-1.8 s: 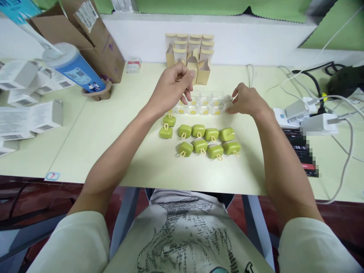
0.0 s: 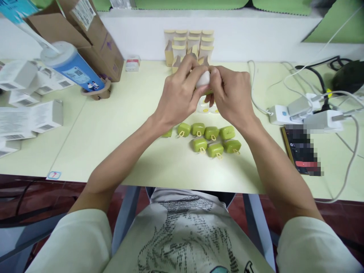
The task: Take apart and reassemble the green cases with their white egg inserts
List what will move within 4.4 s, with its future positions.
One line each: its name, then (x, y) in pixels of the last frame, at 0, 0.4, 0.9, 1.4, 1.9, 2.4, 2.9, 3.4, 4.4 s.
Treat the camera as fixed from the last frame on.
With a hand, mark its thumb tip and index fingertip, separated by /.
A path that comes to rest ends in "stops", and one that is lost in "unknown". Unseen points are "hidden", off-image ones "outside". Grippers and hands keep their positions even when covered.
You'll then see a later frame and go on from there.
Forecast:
green case with loop: (209, 90) (196, 89) (160, 147) stops
green case with loop: (184, 130) (184, 130) (184, 130) (184, 130) (184, 130) (184, 130) (179, 132) (176, 134) hidden
white egg insert: (203, 78) (176, 49) (172, 50) (212, 95) (228, 113) (227, 111) (225, 113) (225, 113) hidden
left hand: (211, 84)/(210, 80) (188, 35)/(184, 48) (184, 42)/(178, 44) (214, 95)/(210, 65) (201, 71)/(187, 49) (195, 72)/(188, 54) (190, 71)/(187, 57) (200, 68)/(190, 71) (210, 87)/(206, 79)
right hand: (202, 63)/(203, 90) (189, 88)/(190, 91) (169, 144)/(162, 150) unknown

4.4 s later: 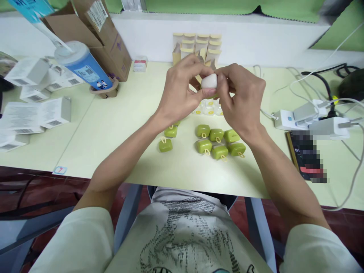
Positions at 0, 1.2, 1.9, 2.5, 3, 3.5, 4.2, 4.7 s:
white egg insert: (209, 82) (191, 62) (194, 70) (196, 74) (244, 93) (236, 122) stops
left hand: (220, 89)/(216, 81) (201, 75)/(194, 60) (200, 80)/(199, 66) (205, 84)/(199, 74) (221, 99)/(224, 80) (212, 90)/(217, 75) (210, 95)/(215, 84) (208, 79)/(206, 77)
right hand: (214, 74)/(210, 82) (234, 110)/(242, 87) (224, 117)/(236, 94) (233, 112)/(240, 94) (236, 103)/(234, 96) (231, 125)/(235, 112) (233, 115)/(238, 100) (205, 127)/(196, 121)

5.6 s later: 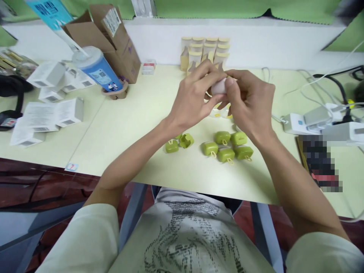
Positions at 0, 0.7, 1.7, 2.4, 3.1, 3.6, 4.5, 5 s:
green case with loop: hidden hidden (217, 111) (202, 128) stops
green case with loop: (222, 137) (222, 137) (222, 137) (222, 137) (222, 137) (222, 137) (229, 118) (231, 85)
pinkish-white egg insert: (220, 86) (226, 91) (208, 74) (239, 78) (251, 102) (251, 102) hidden hidden
left hand: (232, 93)/(230, 82) (229, 98)/(228, 89) (217, 75)/(214, 74) (230, 89)/(225, 81) (220, 77)/(211, 88) (227, 83)/(209, 92) (228, 95)/(224, 90) (231, 94)/(228, 77)
right hand: (226, 74)/(218, 80) (226, 78)/(217, 94) (208, 107)/(211, 111) (231, 82)/(241, 76) (248, 109)/(248, 103) (248, 110)/(246, 100) (227, 129)/(222, 119) (239, 76)/(225, 79)

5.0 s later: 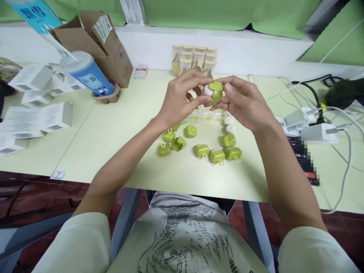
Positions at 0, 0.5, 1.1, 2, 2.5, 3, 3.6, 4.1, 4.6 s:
green case with loop: (216, 92) (214, 98) (212, 103) (205, 136) (205, 136) (205, 136) (205, 136) (201, 131) (202, 130)
green case with loop: (201, 151) (201, 151) (201, 151) (201, 151) (201, 151) (201, 151) (201, 151) (201, 150) (212, 116)
pinkish-white egg insert: (207, 92) (210, 95) (205, 95) (212, 99) (254, 102) (247, 107) stops
left hand: (217, 99)/(214, 83) (220, 100)/(216, 89) (214, 94)/(210, 88) (216, 101)/(216, 80) (209, 96)/(210, 76) (208, 98)/(210, 78) (208, 93)/(208, 77) (207, 89)/(207, 84) (208, 77)/(206, 76)
right hand: (222, 84)/(211, 85) (208, 85)/(205, 88) (209, 87)/(204, 93) (204, 94)/(206, 88) (254, 104)/(247, 102) (246, 109)/(241, 105) (232, 118)/(225, 114) (203, 149)/(201, 144) (204, 130)/(204, 117)

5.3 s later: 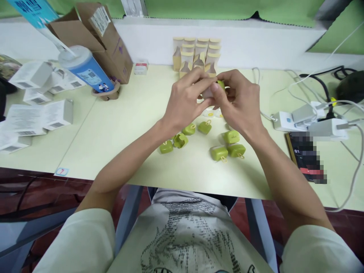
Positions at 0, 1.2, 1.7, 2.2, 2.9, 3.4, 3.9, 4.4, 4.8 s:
green case with loop: (221, 86) (214, 106) (200, 139) (194, 145) stops
green case with loop: (231, 137) (231, 137) (231, 137) (231, 137) (231, 137) (231, 137) (231, 137) (229, 117) (227, 95)
pinkish-white egg insert: (209, 92) (207, 97) (200, 73) (216, 98) (244, 109) stops
left hand: (220, 94)/(219, 85) (216, 97)/(208, 96) (205, 79)/(199, 70) (225, 103)/(215, 87) (210, 88)/(209, 86) (210, 90)/(210, 88) (213, 92)/(211, 90) (210, 97)/(212, 95) (229, 106)/(225, 93)
right hand: (205, 82)/(207, 82) (206, 84)/(207, 99) (205, 144)/(192, 139) (216, 111)/(212, 92) (247, 113)/(243, 111) (244, 112)/(243, 108) (242, 110)/(244, 104) (213, 137)/(217, 136) (221, 93)/(221, 89)

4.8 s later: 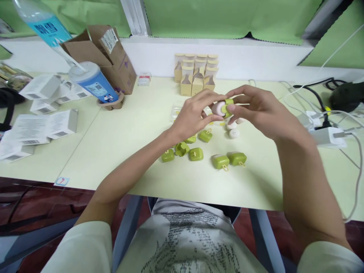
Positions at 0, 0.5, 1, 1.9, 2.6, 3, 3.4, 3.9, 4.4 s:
green case with loop: (227, 108) (226, 107) (225, 106) (216, 148) stops
pinkish-white egg insert: (220, 108) (216, 107) (215, 106) (237, 105) (253, 119) stops
left hand: (230, 117)/(226, 105) (219, 106)/(222, 99) (226, 99)/(221, 94) (226, 117)/(221, 100) (212, 115)/(219, 106) (213, 116)/(220, 107) (211, 117)/(219, 108) (212, 116)/(218, 109) (222, 106)/(218, 108)
right hand: (222, 106)/(222, 101) (217, 92)/(207, 104) (226, 87)/(220, 98) (235, 111)/(233, 103) (248, 121)/(254, 108) (248, 120)/(248, 112) (261, 116)/(256, 104) (244, 130)/(245, 125) (221, 150)/(214, 145)

